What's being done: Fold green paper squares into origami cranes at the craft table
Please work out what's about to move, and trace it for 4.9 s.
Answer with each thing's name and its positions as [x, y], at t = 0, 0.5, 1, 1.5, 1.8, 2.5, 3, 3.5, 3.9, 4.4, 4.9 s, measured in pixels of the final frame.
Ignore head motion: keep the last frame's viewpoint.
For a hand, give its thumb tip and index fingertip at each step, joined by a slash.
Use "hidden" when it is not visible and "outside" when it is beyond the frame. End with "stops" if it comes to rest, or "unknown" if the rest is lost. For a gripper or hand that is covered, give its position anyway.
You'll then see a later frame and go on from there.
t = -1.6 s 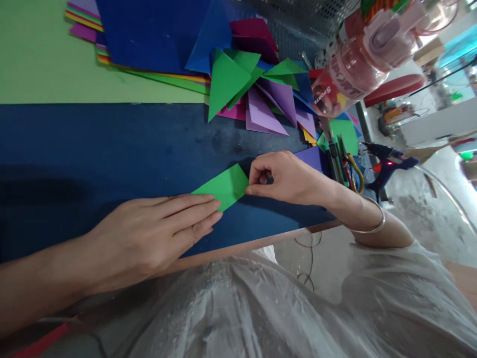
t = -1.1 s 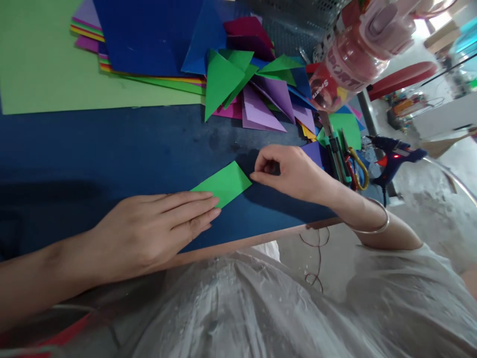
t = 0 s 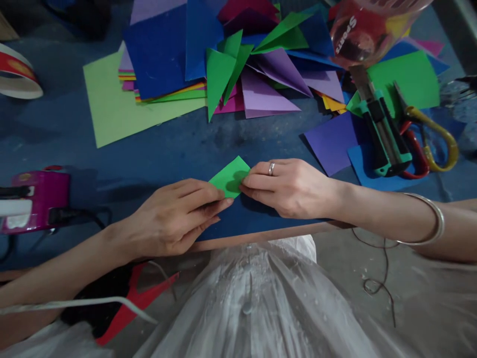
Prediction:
green origami paper square: [227, 183] [224, 185] [223, 187] [218, 191] [226, 196] [220, 221] [225, 199] [218, 181] [217, 186] [225, 191] [235, 187]
left hand: [216, 213]/[239, 205] [198, 226]/[225, 215] [185, 235]/[213, 223] [193, 179]/[209, 169] [202, 173]/[216, 165] [224, 220]/[237, 160] [230, 210]/[232, 155] [219, 188]/[212, 145] [218, 192]/[222, 151] [233, 208]/[226, 158] [236, 231]/[249, 212]
right hand: [254, 194]/[249, 196] [252, 195]/[244, 197] [255, 193]/[250, 197] [246, 188]/[224, 172] [233, 204]/[214, 178] [234, 206]/[229, 209] [237, 198]/[219, 188] [231, 198]/[236, 158] [229, 207]/[235, 205] [245, 196]/[231, 165] [249, 193]/[232, 138]

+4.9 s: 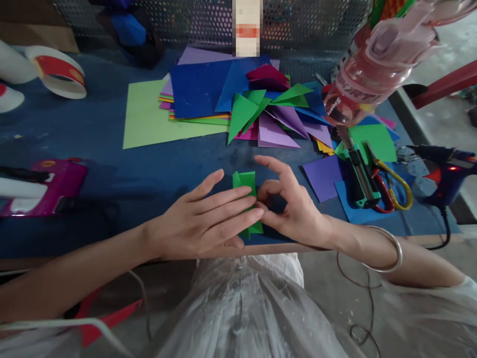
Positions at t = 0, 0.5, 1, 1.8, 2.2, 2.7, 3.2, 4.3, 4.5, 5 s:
green origami paper square: [247, 199] [239, 197] [237, 199] [237, 199] [240, 199] stops
left hand: [239, 241]/[255, 223] [209, 207]/[228, 209] [214, 212]/[224, 208] [219, 194]/[223, 188] [218, 220]/[239, 212] [228, 222]/[241, 206] [229, 224]/[241, 206] [237, 243]/[242, 206] [237, 244]/[240, 206] [234, 246]/[240, 206]
right hand: [258, 206]/[254, 161] [273, 197]/[252, 197] [251, 229]/[242, 202] [248, 196]/[252, 193] [249, 194]/[253, 194] [249, 189]/[255, 193] [248, 189]/[255, 193] [251, 219]/[242, 216] [252, 225]/[241, 214] [251, 220]/[250, 221]

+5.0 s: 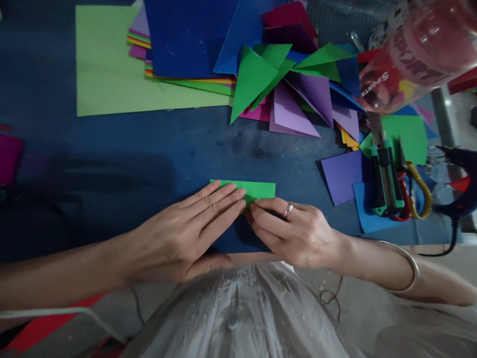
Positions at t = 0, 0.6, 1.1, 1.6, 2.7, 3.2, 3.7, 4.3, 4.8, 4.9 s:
green origami paper square: [245, 195] [245, 195] [242, 197] [241, 197] [241, 197] [243, 197] [236, 167] [237, 156] [242, 144] [239, 144]
left hand: [236, 254]/[244, 208] [238, 264]/[238, 217] [224, 250]/[232, 219] [202, 250]/[208, 219] [227, 242]/[246, 215] [230, 238]/[244, 216] [237, 181]/[240, 119] [248, 185]/[235, 156] [247, 184]/[234, 162] [245, 184]/[234, 166]
right hand: [257, 226]/[254, 224] [256, 227]/[255, 226] [255, 225]/[256, 225] [253, 225]/[256, 225] [274, 228]/[269, 224] [284, 208]/[275, 197] [256, 179]/[257, 166] [237, 189]/[246, 148] [244, 166]/[254, 121] [242, 168]/[252, 122]

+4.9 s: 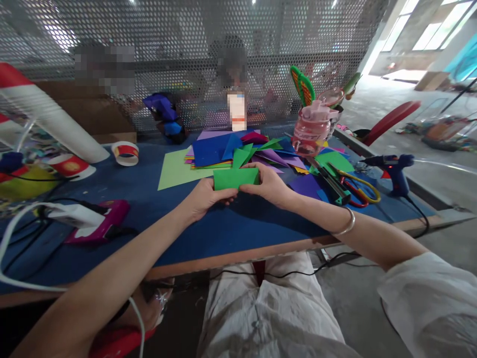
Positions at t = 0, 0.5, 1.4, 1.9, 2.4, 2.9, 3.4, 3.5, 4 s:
green origami paper square: [236, 178] [236, 182] [240, 178] [241, 178] [234, 182] [227, 175] [224, 174] stops
left hand: [241, 193]/[236, 191] [240, 197]/[235, 194] [227, 195]/[223, 196] [235, 191]/[229, 189] [240, 196]/[232, 197] [234, 190]/[226, 187] [231, 188]/[223, 185] [231, 188]/[223, 185] [228, 183]/[219, 187]
right hand: [239, 189]/[241, 170] [240, 194]/[239, 171] [246, 189]/[244, 166] [245, 189]/[244, 166] [241, 195]/[239, 170] [246, 189]/[243, 164] [249, 185]/[246, 160] [249, 185]/[246, 160] [252, 169]/[250, 156]

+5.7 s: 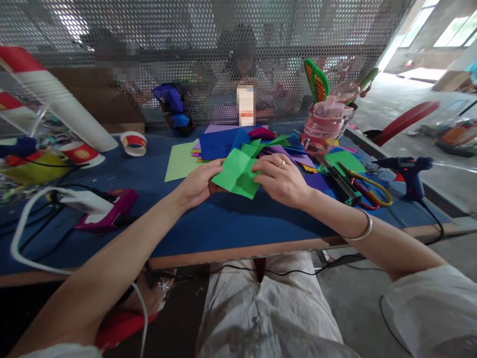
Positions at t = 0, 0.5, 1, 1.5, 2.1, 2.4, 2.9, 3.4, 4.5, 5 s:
green origami paper square: [238, 173] [238, 175] [239, 185] [238, 186] [251, 202] stops
left hand: [229, 168]/[238, 162] [235, 179]/[240, 167] [244, 194]/[244, 181] [244, 196]/[245, 181] [242, 225]/[251, 224] [243, 231]/[255, 227] [243, 234]/[260, 229] [244, 236]/[260, 232] [245, 243]/[265, 226] [247, 238]/[262, 223]
right hand: [258, 179]/[251, 183] [253, 193]/[247, 195] [252, 201]/[246, 200] [255, 202]/[251, 205] [269, 213]/[267, 219] [266, 217]/[266, 217] [256, 209]/[262, 209] [254, 208]/[262, 209] [255, 209]/[261, 209] [256, 209]/[257, 200]

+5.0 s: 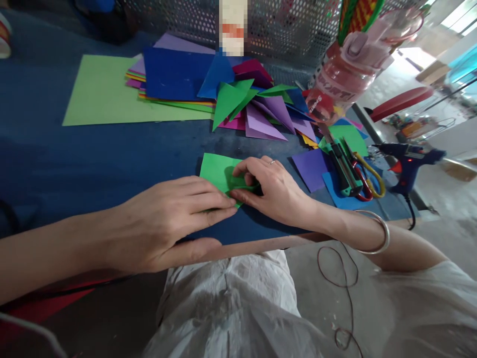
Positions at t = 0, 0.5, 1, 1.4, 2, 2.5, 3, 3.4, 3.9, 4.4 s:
left hand: [217, 241]/[242, 217] [216, 240]/[240, 212] [219, 243]/[241, 214] [214, 240]/[246, 215] [216, 239]/[242, 214] [220, 213]/[245, 211] [237, 204]/[254, 206] [227, 209]/[253, 210] [212, 220]/[249, 217] [186, 201]/[229, 193]
right hand: [234, 191]/[237, 180] [248, 181]/[238, 171] [236, 199]/[237, 172] [247, 193]/[241, 166] [259, 184]/[243, 168] [251, 188]/[249, 189] stops

